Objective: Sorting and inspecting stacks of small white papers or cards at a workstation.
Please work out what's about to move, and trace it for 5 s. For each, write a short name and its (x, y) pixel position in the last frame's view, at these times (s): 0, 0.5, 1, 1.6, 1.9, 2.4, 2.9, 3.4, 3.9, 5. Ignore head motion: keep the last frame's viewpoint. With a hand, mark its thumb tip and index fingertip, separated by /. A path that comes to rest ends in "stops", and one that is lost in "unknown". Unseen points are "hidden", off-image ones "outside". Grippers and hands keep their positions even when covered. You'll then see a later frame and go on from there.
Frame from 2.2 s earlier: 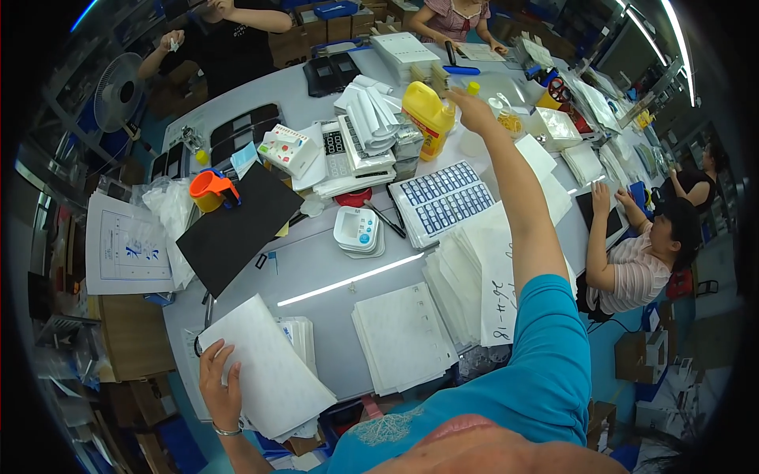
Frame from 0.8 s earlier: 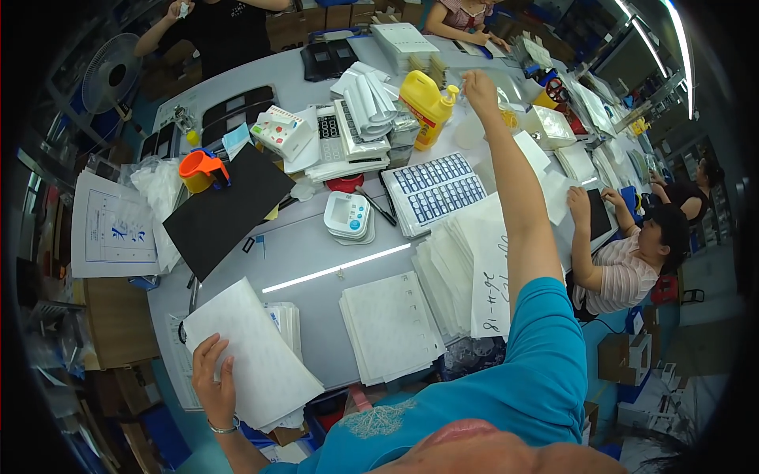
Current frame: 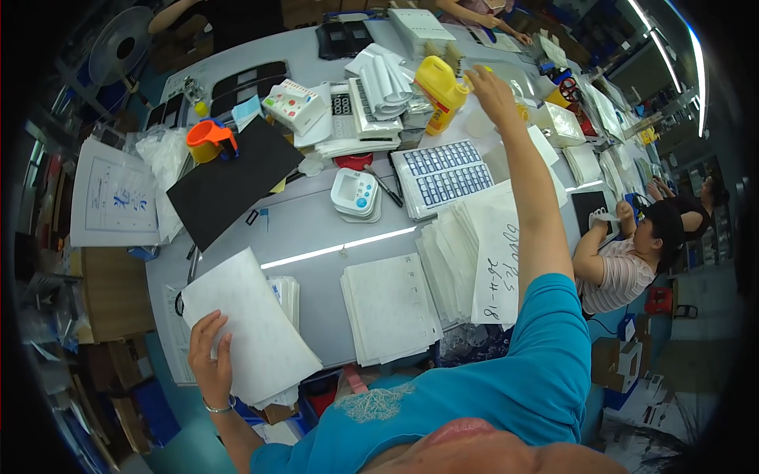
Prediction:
thin batch of white die-cut sheets: (250, 325) (250, 325) (250, 325) (250, 325) (250, 325) (250, 325) (242, 324) (261, 375) (369, 371) (527, 411)
small metal blade tool: (467, 72) (379, 120) (299, 354) (282, 341) (280, 338) (278, 336) hidden hidden hidden hidden
left hand: (229, 331)/(225, 316) (210, 308)/(204, 291) (221, 266)/(219, 255) (213, 266)/(209, 260) (213, 264)/(208, 261) (213, 264)/(206, 260) (211, 262)/(200, 267) (223, 348)/(208, 326) (315, 384)/(295, 338) (528, 406)/(519, 389)
right hand: (479, 88)/(473, 71) (397, 122)/(383, 125) (281, 355)/(290, 350) (270, 346)/(281, 341) (269, 343)/(279, 338) (267, 342)/(278, 336) (266, 340)/(277, 335) (304, 347)/(309, 301) (413, 359)/(406, 328) (567, 391)/(576, 382)

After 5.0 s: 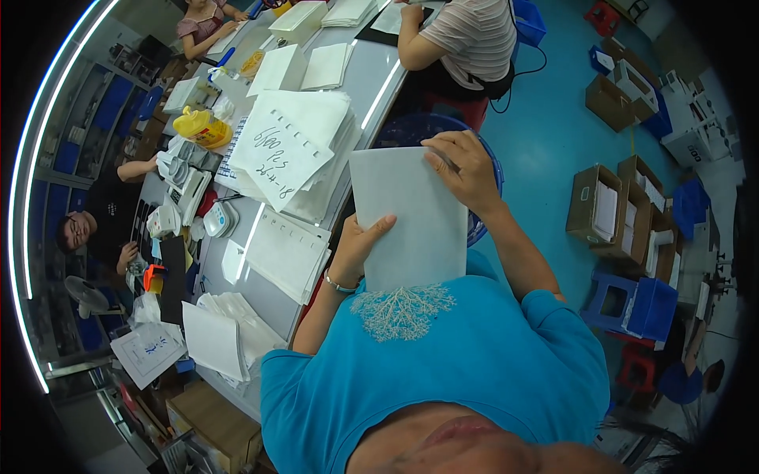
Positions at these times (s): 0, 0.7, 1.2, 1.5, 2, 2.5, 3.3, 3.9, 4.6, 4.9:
thin batch of white die-cut sheets: (410, 219) (392, 221) (376, 228) (377, 210) (354, 239) (396, 226) (425, 210) (417, 213) (416, 201) (417, 199)
thicker batch of white die-cut sheets: hidden hidden hidden (237, 289) (216, 337) stops
left hand: (392, 216)/(392, 208) (347, 219)/(375, 215) (352, 243)/(352, 226) (229, 312)/(211, 307) (279, 277)/(267, 256) (369, 225)/(367, 217) (406, 196)/(400, 193) (395, 202)/(389, 199) (395, 190)/(389, 187) (397, 189)/(391, 185)
right hand: (427, 159)/(427, 141) (401, 160)/(396, 150) (380, 176)/(369, 154) (383, 172)/(377, 160) (352, 193)/(348, 185) (422, 161)/(409, 159) (465, 177)/(458, 173) (449, 182)/(448, 182) (453, 182)/(453, 186) (453, 197)/(450, 197)

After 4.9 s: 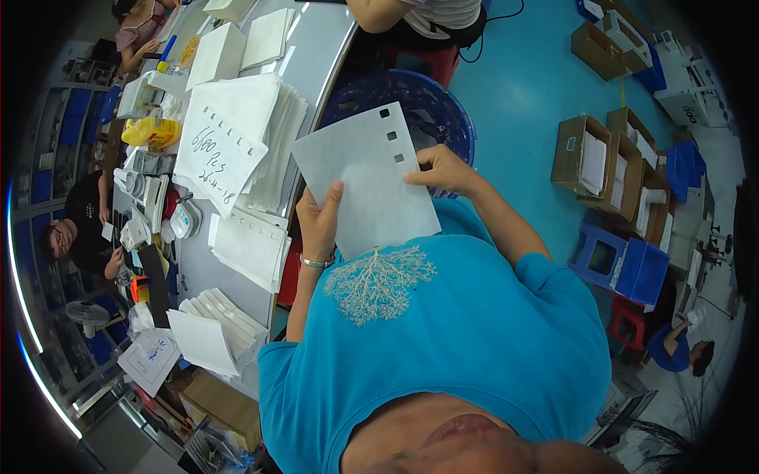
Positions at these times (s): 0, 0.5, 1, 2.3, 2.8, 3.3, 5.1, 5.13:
thin batch of white die-cut sheets: (369, 180) (363, 187) (357, 185) (306, 213) (254, 249) stops
thicker batch of white die-cut sheets: (203, 342) (203, 342) (203, 342) (203, 342) (203, 342) (203, 342) (342, 228) (344, 226)
left hand: (337, 183)/(334, 175) (333, 194)/(328, 184) (329, 198)/(323, 189) (280, 243)/(269, 237) (238, 287)/(214, 298) (223, 346)/(206, 353) (328, 227)/(329, 211) (327, 225)/(330, 210)
right hand: (405, 179)/(404, 178) (408, 192)/(410, 187) (406, 199)/(404, 195) (423, 144)/(420, 137) (396, 157)/(396, 155) (232, 289)/(238, 279) (383, 143)/(349, 123) (380, 149)/(345, 130)

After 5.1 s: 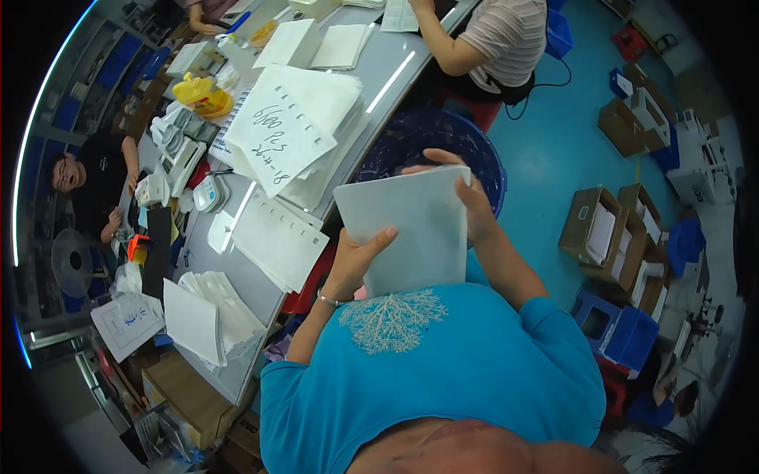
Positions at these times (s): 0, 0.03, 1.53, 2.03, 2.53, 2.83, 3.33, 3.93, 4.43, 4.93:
left hand: (392, 227)/(389, 215) (392, 225)/(391, 214) (381, 213)/(387, 207) (371, 205)/(358, 177) (374, 190)/(377, 181) (378, 202)/(381, 201) (382, 208)/(381, 203) (371, 205)/(375, 204) (369, 206)/(374, 204) (376, 212)/(378, 209)
right hand: (475, 161)/(441, 139) (472, 165)/(435, 144) (450, 176)/(440, 163) (451, 189)/(441, 177) (458, 190)/(450, 179) (455, 193)/(445, 178) (452, 186)/(440, 177) (455, 175)/(439, 177) (456, 185)/(446, 179) (454, 191)/(453, 185)

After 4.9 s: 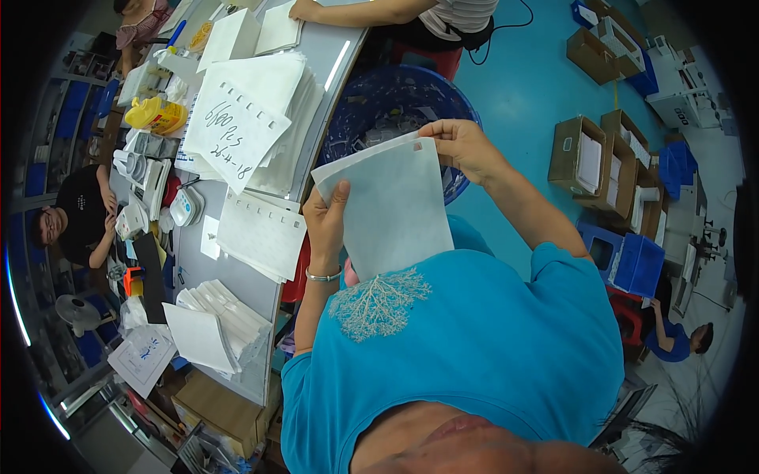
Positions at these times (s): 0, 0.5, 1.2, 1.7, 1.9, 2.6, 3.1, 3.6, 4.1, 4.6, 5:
thicker batch of white die-cut sheets: (387, 206) (386, 199) (387, 198) (382, 200) (381, 199) (383, 185) (391, 178) stops
left hand: (342, 185)/(345, 181) (330, 179)/(340, 174) (356, 196)/(357, 195) (352, 204)/(353, 202) (352, 202)/(353, 198) (348, 183)/(353, 183) (368, 195)/(370, 193) (366, 197)/(367, 192) stops
right hand: (420, 144)/(418, 138) (439, 118)/(436, 114) (417, 160)/(412, 144) (408, 160)/(402, 146) (408, 155)/(403, 140) (432, 141)/(425, 139) (431, 164)/(424, 157) (435, 161)/(429, 169) (441, 152)/(436, 152) (429, 171)/(423, 163) (426, 181)/(418, 172)

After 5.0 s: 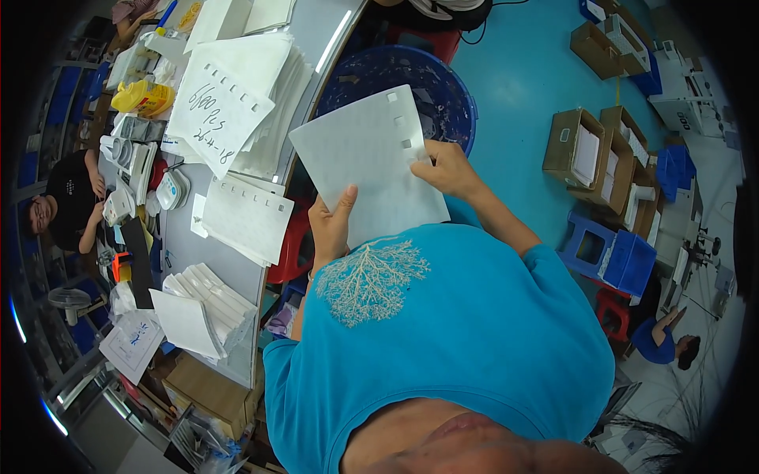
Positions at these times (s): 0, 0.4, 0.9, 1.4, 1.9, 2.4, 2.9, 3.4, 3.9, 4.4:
thicker batch of white die-cut sheets: (374, 164) (379, 160) (380, 147) (370, 147) (367, 152) (367, 152) (368, 152) (362, 156) stops
left hand: (351, 186)/(348, 178) (354, 183)/(352, 174) (355, 167)/(356, 162) (348, 170)/(353, 165) (347, 179)/(353, 174) (357, 184)/(353, 175) (353, 188)/(351, 178) (350, 192)/(348, 184) (355, 190)/(354, 182) (356, 191)/(354, 185)
right hand: (413, 168)/(406, 158) (432, 165)/(425, 168) (435, 152)/(423, 151) (446, 122)/(435, 112) (422, 168)/(414, 156) (422, 169)/(416, 151) (443, 156)/(420, 155) (452, 136)/(452, 121) (434, 195)/(424, 179) (431, 192)/(427, 172)

